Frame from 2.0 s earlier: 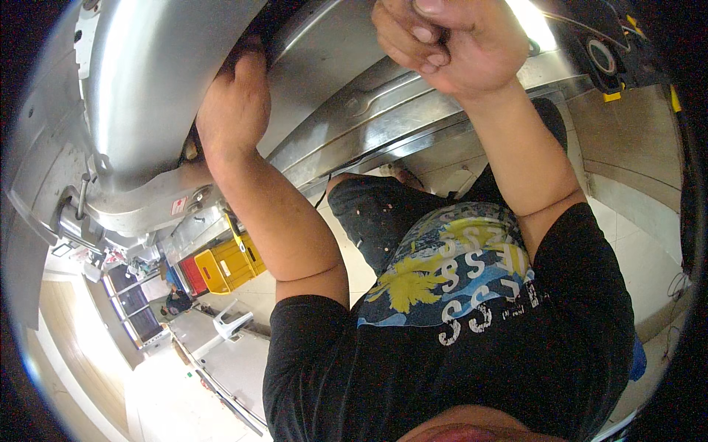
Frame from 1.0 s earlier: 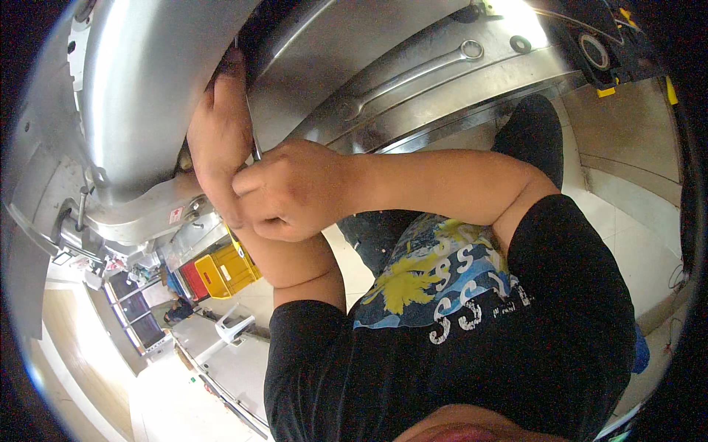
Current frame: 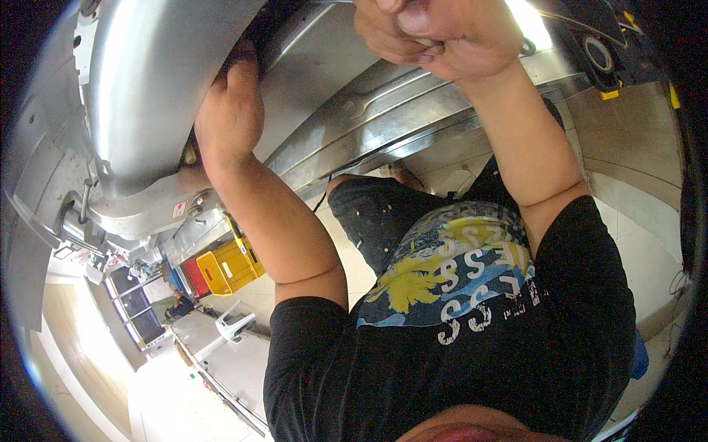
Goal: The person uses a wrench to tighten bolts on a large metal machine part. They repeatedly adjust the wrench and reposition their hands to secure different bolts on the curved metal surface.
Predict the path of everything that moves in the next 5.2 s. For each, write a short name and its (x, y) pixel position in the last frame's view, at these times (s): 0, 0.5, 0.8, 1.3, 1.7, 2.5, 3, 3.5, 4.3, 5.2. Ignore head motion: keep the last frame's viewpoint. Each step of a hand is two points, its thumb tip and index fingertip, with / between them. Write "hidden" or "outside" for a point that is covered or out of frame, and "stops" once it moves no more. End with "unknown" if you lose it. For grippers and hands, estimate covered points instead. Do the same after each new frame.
silver combination wrench: (343, 2) outside (296, 56) (273, 119) (343, 14) (268, 103) (331, 21) (305, 53) (275, 97) (297, 65)
left hand: (241, 50)/(234, 40) (237, 54)/(230, 43) (240, 53)/(235, 42) (245, 68)/(234, 60) (235, 53)/(232, 46) (241, 61)/(234, 52) (234, 53)/(229, 41) (240, 51)/(231, 42) (242, 59)/(236, 53) (245, 58)/(235, 49)
right hand: (415, 26)/(378, 6) (405, 3)/outside (316, 41)/(282, 42) (285, 205)/(273, 205) (403, 58)/(382, 48) (278, 189)/(267, 185) (373, 82)/(347, 76) outside (269, 175)/(252, 173) (296, 159)/(282, 160)

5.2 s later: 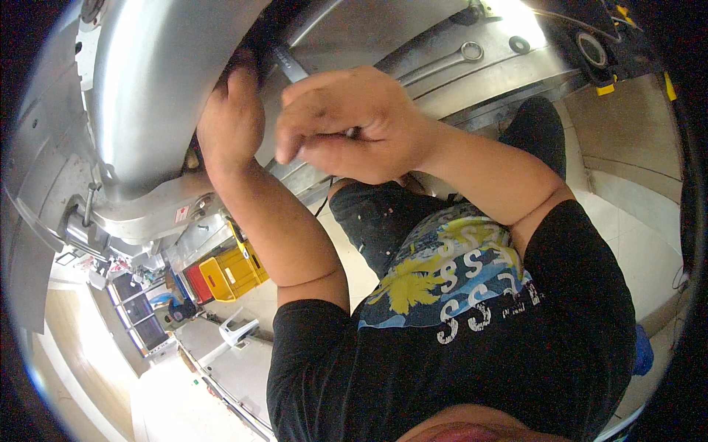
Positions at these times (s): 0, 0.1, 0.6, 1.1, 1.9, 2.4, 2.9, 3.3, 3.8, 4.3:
silver combination wrench: (294, 70) (283, 91) (354, 66) (361, 33) outside (354, 49) (355, 22) (392, 18) hidden hidden
left hand: (245, 63)/(236, 55) (246, 65)/(237, 59) (238, 59)/(233, 52) (243, 54)/(233, 59) (281, 60)/(281, 78) (289, 45)/(290, 47) (244, 66)/(239, 61) (246, 64)/(239, 64) (247, 56)/(235, 49) (243, 62)/(238, 49)
right hand: (296, 161)/(282, 161) (273, 187)/(259, 185) (332, 109)/(317, 70) outside outside (347, 68)/(336, 49) (391, 57)/(388, 15) outside outside outside

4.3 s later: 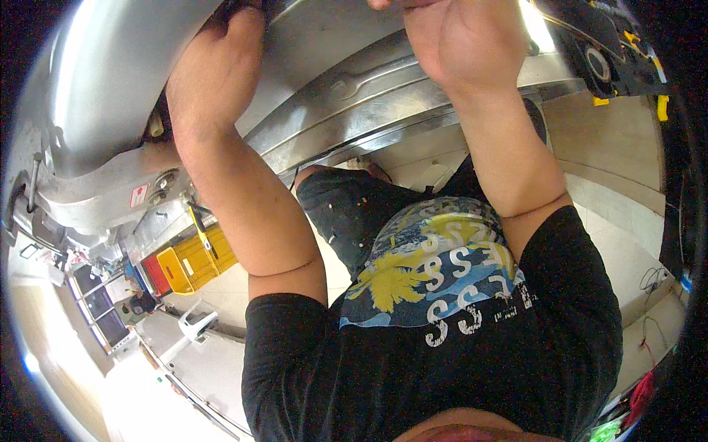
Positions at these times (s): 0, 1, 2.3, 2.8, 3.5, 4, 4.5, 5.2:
silver combination wrench: hidden (382, 33) hidden outside (221, 124) outside outside outside
left hand: (236, 14)/(229, 4) (241, 33)/(235, 23) (404, 182)/(418, 164) (408, 167)/(409, 153) (415, 170)/(414, 153) (417, 172)/(418, 155) stops
right hand: outside (271, 13)/outside outside outside (204, 126)/(187, 113) unknown

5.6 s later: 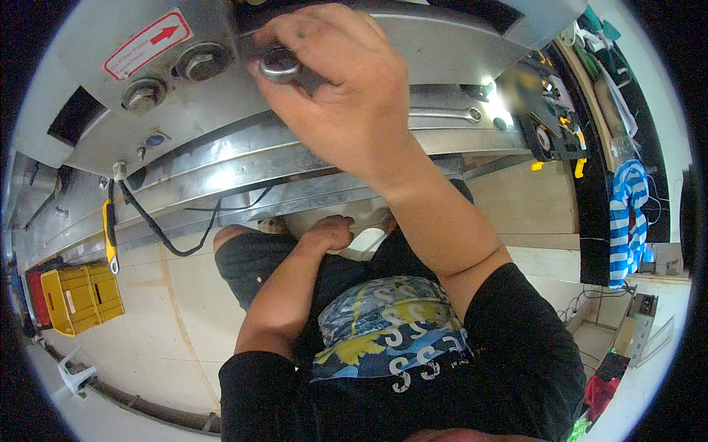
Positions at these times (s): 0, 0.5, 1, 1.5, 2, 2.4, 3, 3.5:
silver combination wrench: (279, 62) (497, 36) (489, 28) (269, 93) (503, 35) (483, 26) (456, 27) (487, 25)
right hand: (268, 66)/(272, 40) (537, 75)/(556, 49) (527, 64)/(546, 42) (260, 100)/(258, 65) (545, 69)/(560, 52) (526, 48)/(539, 33) (476, 44)/(496, 26) (528, 53)/(544, 36)

